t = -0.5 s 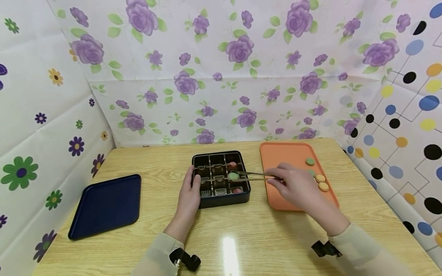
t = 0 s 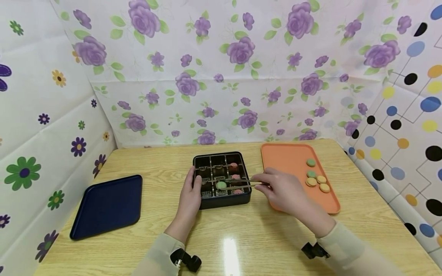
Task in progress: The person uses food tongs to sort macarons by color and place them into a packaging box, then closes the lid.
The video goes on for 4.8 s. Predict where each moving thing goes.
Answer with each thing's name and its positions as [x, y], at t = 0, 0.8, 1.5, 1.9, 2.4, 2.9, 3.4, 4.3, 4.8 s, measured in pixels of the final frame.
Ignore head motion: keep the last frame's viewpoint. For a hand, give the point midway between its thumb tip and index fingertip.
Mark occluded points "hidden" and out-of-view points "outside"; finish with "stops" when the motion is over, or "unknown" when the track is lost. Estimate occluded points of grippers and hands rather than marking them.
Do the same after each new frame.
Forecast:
metal food tongs: [244, 183] [243, 186] [247, 182] [263, 175] [283, 171] [304, 168] [322, 170] [329, 168] [331, 170]
green macaron: [221, 185] [221, 188] [222, 194] stops
right hand: [250, 183] [248, 185] [254, 182] [267, 178] [286, 176] [308, 172] [325, 174] [333, 171] [334, 172]

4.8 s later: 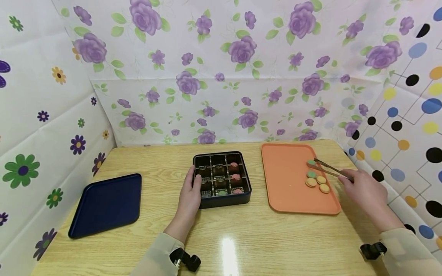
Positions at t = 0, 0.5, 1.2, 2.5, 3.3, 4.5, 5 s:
metal food tongs: [331, 170] [330, 171] [330, 169] [301, 162] [267, 165] [241, 172] [241, 173]
green macaron: [311, 163] [311, 163] [311, 161] [278, 156] [244, 161] [218, 170] [219, 171]
right hand: [334, 173] [335, 174] [334, 173] [305, 167] [271, 168] [245, 173] [245, 173]

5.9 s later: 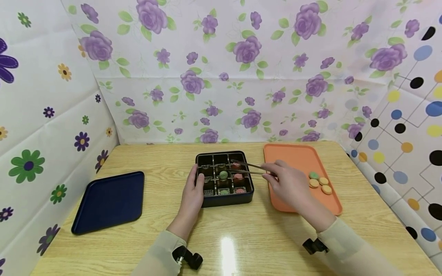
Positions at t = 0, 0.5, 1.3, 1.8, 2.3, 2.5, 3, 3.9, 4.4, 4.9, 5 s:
metal food tongs: [253, 169] [279, 169] [316, 171] [327, 175] [333, 179] [334, 180] [335, 181] [335, 181] [330, 177] [314, 170] [309, 169]
green macaron: [314, 176] [314, 176] [314, 176] [314, 176] [314, 176] [314, 176] [314, 174] [315, 174] [308, 169] [293, 162] [289, 162]
right hand: [258, 171] [283, 172] [319, 175] [329, 179] [336, 183] [338, 183] [340, 185] [340, 185] [333, 181] [316, 174] [313, 173]

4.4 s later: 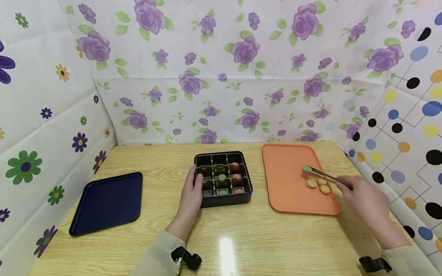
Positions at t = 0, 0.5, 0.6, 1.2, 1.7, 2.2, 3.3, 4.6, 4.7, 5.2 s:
metal food tongs: [328, 177] [312, 170] [308, 169] [281, 163] [263, 161] [246, 159] [239, 162] [253, 161] [256, 162] [276, 166]
green macaron: [307, 169] [291, 162] [287, 162] [260, 157] [241, 156] [226, 156] [220, 158] [220, 167] stops
right hand: [331, 181] [314, 174] [311, 173] [285, 167] [266, 163] [250, 160] [241, 162] [257, 164] [260, 164] [280, 169]

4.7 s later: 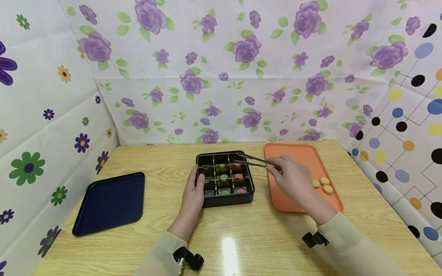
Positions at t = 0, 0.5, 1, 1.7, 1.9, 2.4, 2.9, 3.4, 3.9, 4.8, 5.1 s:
metal food tongs: [258, 162] [278, 165] [299, 169] [322, 174] [329, 178] [336, 184] [337, 188] [337, 190] [337, 190] [302, 176] [287, 175]
yellow macaron: [315, 182] [315, 182] [315, 182] [315, 182] [315, 182] [315, 182] [315, 182] [313, 181] [312, 181] [278, 168] [263, 170]
right hand: [262, 164] [282, 169] [302, 172] [324, 177] [331, 181] [339, 187] [341, 191] [341, 192] [339, 191] [305, 178] [290, 177]

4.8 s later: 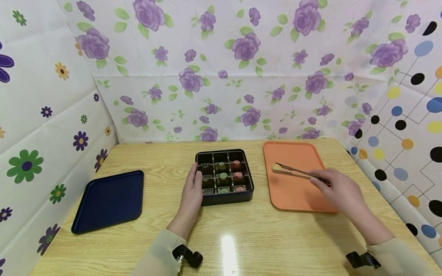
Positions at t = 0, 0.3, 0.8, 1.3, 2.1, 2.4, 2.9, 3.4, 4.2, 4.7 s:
metal food tongs: [301, 174] [286, 173] [261, 174] [242, 179] [232, 183] [229, 185] [232, 182] [250, 176] [291, 175] [312, 176]
yellow macaron: [277, 166] [262, 168] [236, 171] [217, 178] [208, 183] [206, 186] [208, 191] stops
right hand: [304, 176] [289, 175] [265, 176] [246, 179] [237, 181] [235, 183] [239, 181] [255, 177] [295, 178] [314, 180]

